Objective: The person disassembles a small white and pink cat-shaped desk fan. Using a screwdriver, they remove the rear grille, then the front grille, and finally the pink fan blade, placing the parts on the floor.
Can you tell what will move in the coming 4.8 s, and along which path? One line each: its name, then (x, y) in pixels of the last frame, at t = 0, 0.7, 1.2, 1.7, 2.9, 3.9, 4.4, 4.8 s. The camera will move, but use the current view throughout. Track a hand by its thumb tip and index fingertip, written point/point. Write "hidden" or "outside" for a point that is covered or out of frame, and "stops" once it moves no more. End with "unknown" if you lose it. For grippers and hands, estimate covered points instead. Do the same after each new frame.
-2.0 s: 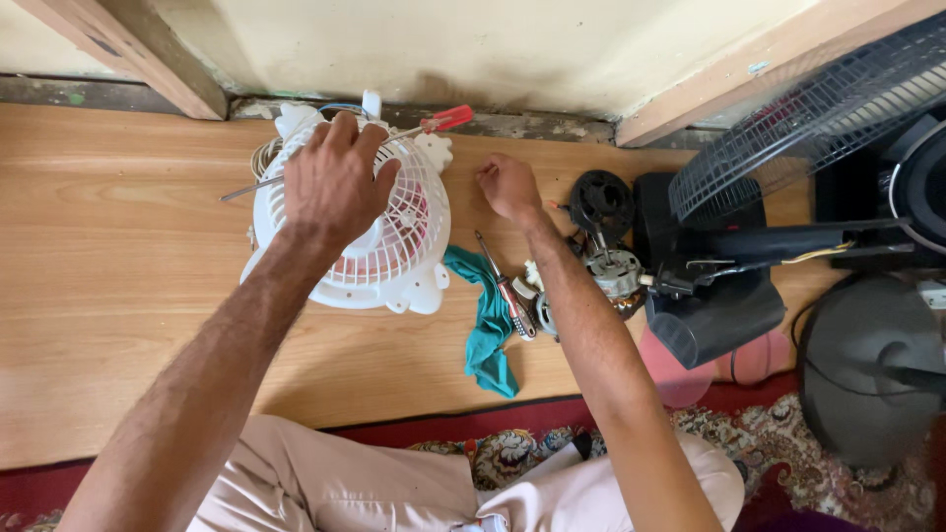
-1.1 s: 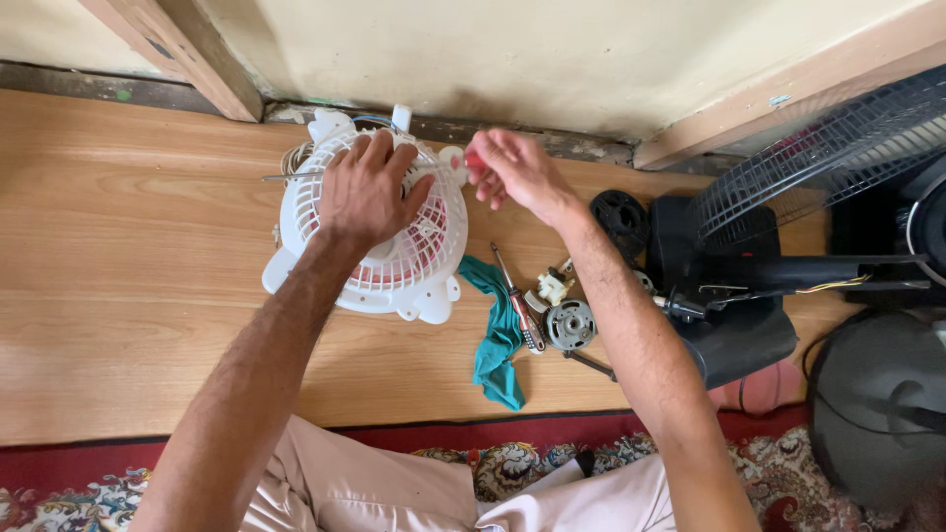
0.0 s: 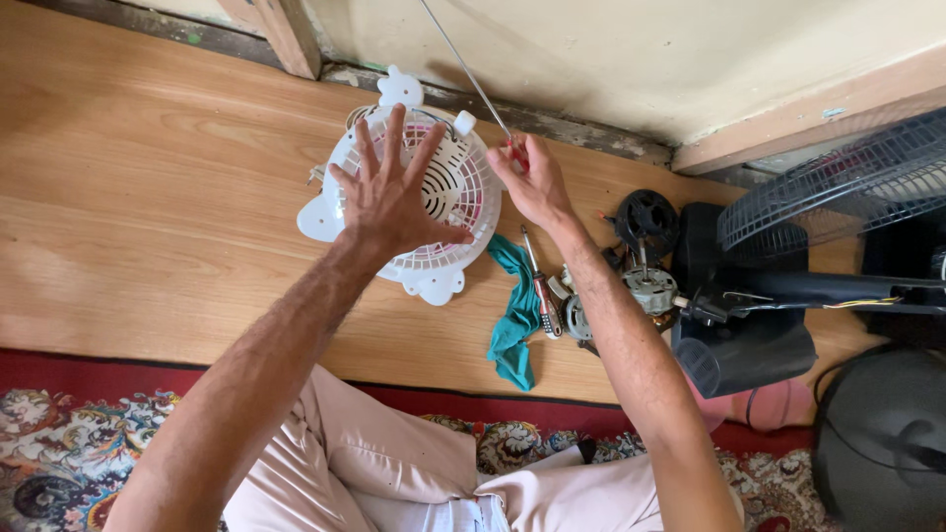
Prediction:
long red-handled screwdriver: (479, 89) (436, 82) (459, 124) (469, 125) (454, 112) hidden hidden hidden
white domed rear fan grille: (409, 195) (402, 200) (377, 199) (382, 203) stops
left hand: (464, 248)/(438, 127) (428, 259)/(441, 147) (358, 274)/(445, 191) (354, 287)/(451, 222) (369, 270)/(466, 201) stops
right hand: (491, 154)/(505, 157) (467, 159)/(495, 156) (458, 213)/(488, 220) (518, 145)/(525, 145) (491, 102)/(492, 117) (448, 85)/(448, 87) (437, 65)/(410, 39) (412, 106)/(443, 61)

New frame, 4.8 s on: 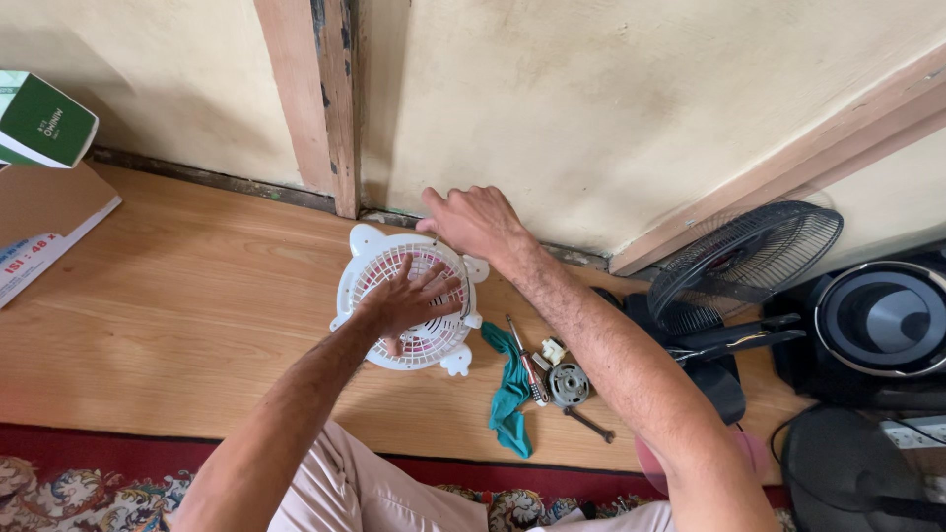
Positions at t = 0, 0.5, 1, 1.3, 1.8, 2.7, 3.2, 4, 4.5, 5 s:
right hand: (429, 235)/(447, 211) (425, 244)/(438, 209) (433, 235)/(422, 226) (434, 228)/(427, 220) (420, 270)/(431, 239) (428, 245)/(444, 231) (458, 236)/(437, 232) (435, 247)/(433, 237) (432, 246)/(425, 226) (434, 246)/(434, 231)

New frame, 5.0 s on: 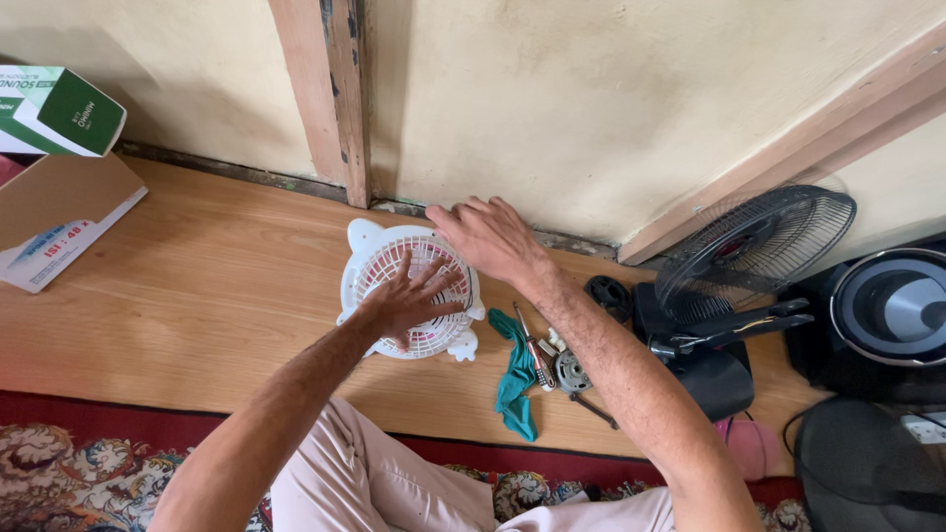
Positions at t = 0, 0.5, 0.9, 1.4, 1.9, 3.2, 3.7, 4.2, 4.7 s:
long red-handled screwdriver: hidden hidden hidden hidden hidden (496, 225) (495, 234) (471, 233) (482, 229)
left hand: (400, 356)/(466, 307) (401, 356)/(467, 307) (401, 354)/(467, 306) (401, 356)/(467, 306) (401, 354)/(467, 305) (397, 351)/(463, 301) (406, 352)/(461, 301) (453, 345)/(462, 276) (453, 346)/(464, 277)
right hand: (441, 236)/(442, 221) (435, 230)/(434, 216) (429, 235)/(448, 218) (441, 229)/(440, 214) (447, 223)/(423, 202) (502, 222)/(501, 211) (493, 283)/(494, 281) (477, 289)/(477, 296) (482, 277)/(476, 290)

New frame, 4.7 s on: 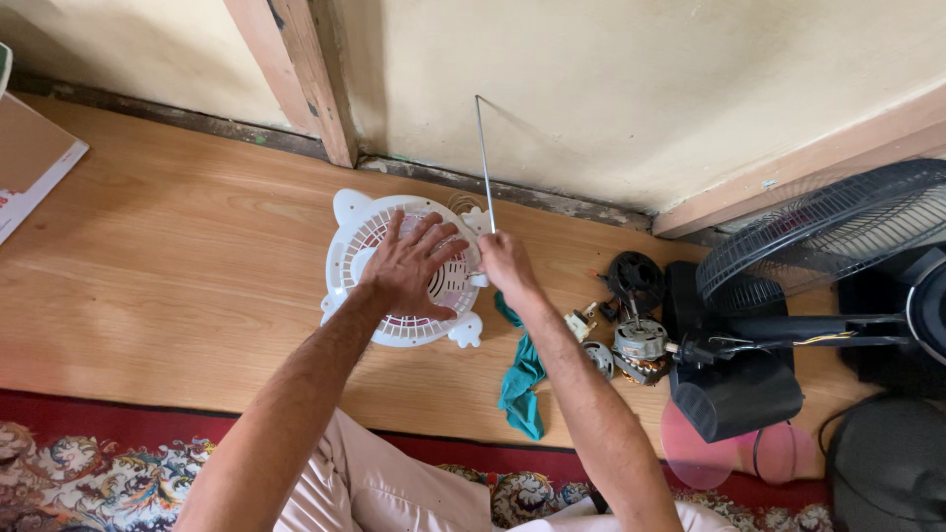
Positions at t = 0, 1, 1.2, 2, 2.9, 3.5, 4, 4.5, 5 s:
long red-handled screwdriver: (486, 180) (497, 206) (475, 218) (499, 194) (477, 167) (489, 206) (486, 225) (512, 225) (483, 212)
white domed rear fan grille: (402, 270) (405, 268) (404, 267) (409, 268) (408, 259) (404, 265) (404, 268) (410, 257) (401, 247)
left hand: (449, 323)/(463, 242) (493, 282)/(495, 271) (488, 287)/(496, 278) (468, 279)/(470, 271) (485, 299)/(489, 253) (424, 329)/(474, 233) (423, 323)/(464, 228) (409, 283)/(431, 208) (430, 337)/(383, 320)
right hand: (485, 237)/(478, 251) (499, 238)/(505, 254) (496, 256)/(497, 263) (515, 226)/(525, 232) (507, 201)/(507, 189) (491, 253)/(499, 267) (471, 296)/(500, 292) (463, 284)/(495, 296) (442, 272)/(473, 279)

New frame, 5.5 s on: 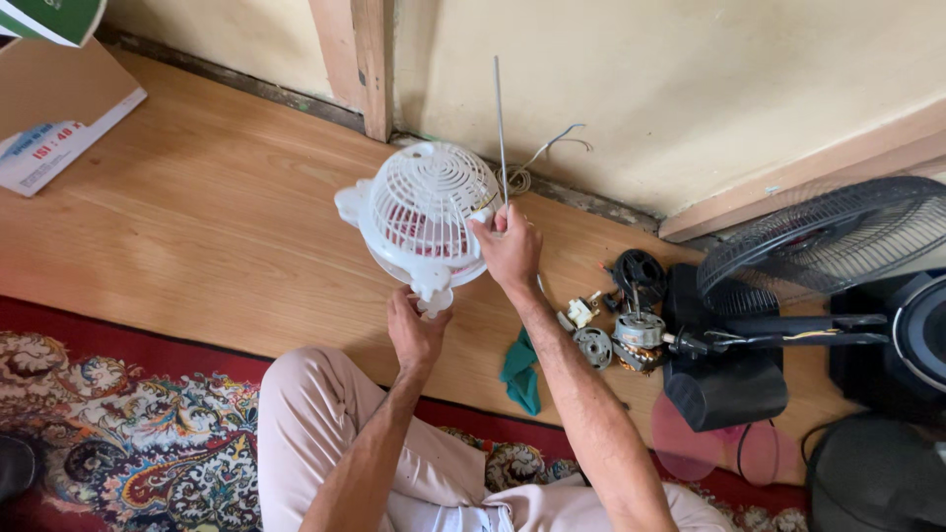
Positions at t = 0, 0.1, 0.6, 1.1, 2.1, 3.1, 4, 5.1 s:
long red-handled screwdriver: (503, 155) (500, 166) (542, 168) (591, 172) (642, 193) (615, 125) (537, 169) (594, 179)
white domed rear fan grille: (429, 210) (432, 212) (452, 203) (491, 231) (563, 270) (460, 212) (422, 212) (535, 432)
pink and white cat-shaped front grille: (423, 278) (425, 280) (410, 265) (400, 219) (418, 204) (300, 193) (338, 109) (484, 179)
left hand: (451, 308)/(414, 288) (457, 309)/(418, 286) (455, 316)/(422, 286) (443, 302)/(421, 289) (393, 255)/(410, 232) (310, 219)/(310, 214) (305, 158)/(272, 148) (433, 220)/(425, 216)
right hand: (470, 224)/(501, 233) (471, 229)/(500, 239) (501, 228)/(528, 243) (542, 235)/(565, 252) (584, 246)/(613, 268) (544, 195)/(573, 213) (489, 221)/(511, 238) (572, 231)/(556, 234)

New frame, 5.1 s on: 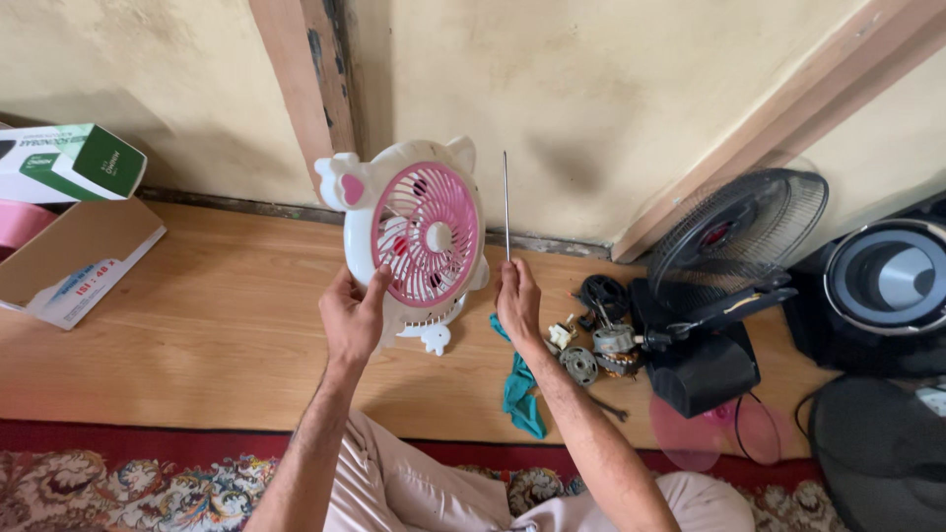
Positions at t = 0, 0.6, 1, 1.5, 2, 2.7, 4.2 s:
long red-handled screwdriver: (507, 219) (492, 351) (497, 365) (510, 404) stops
pink and white cat-shaped front grille: (418, 232) (438, 274) (447, 275) (493, 253) (603, 236) (693, 250) (717, 270)
left hand: (384, 269)/(380, 270) (400, 311)/(402, 309) (410, 313)/(413, 312) (454, 291)/(455, 293) (561, 297)/(553, 289) (645, 319)/(630, 299) (648, 322)/(634, 312)
right hand: (506, 264)/(497, 270) (487, 361)/(493, 365) (494, 374)/(501, 368) (563, 280)/(567, 274) (614, 267)/(644, 243) (702, 276)/(725, 262) (719, 321)/(757, 305)

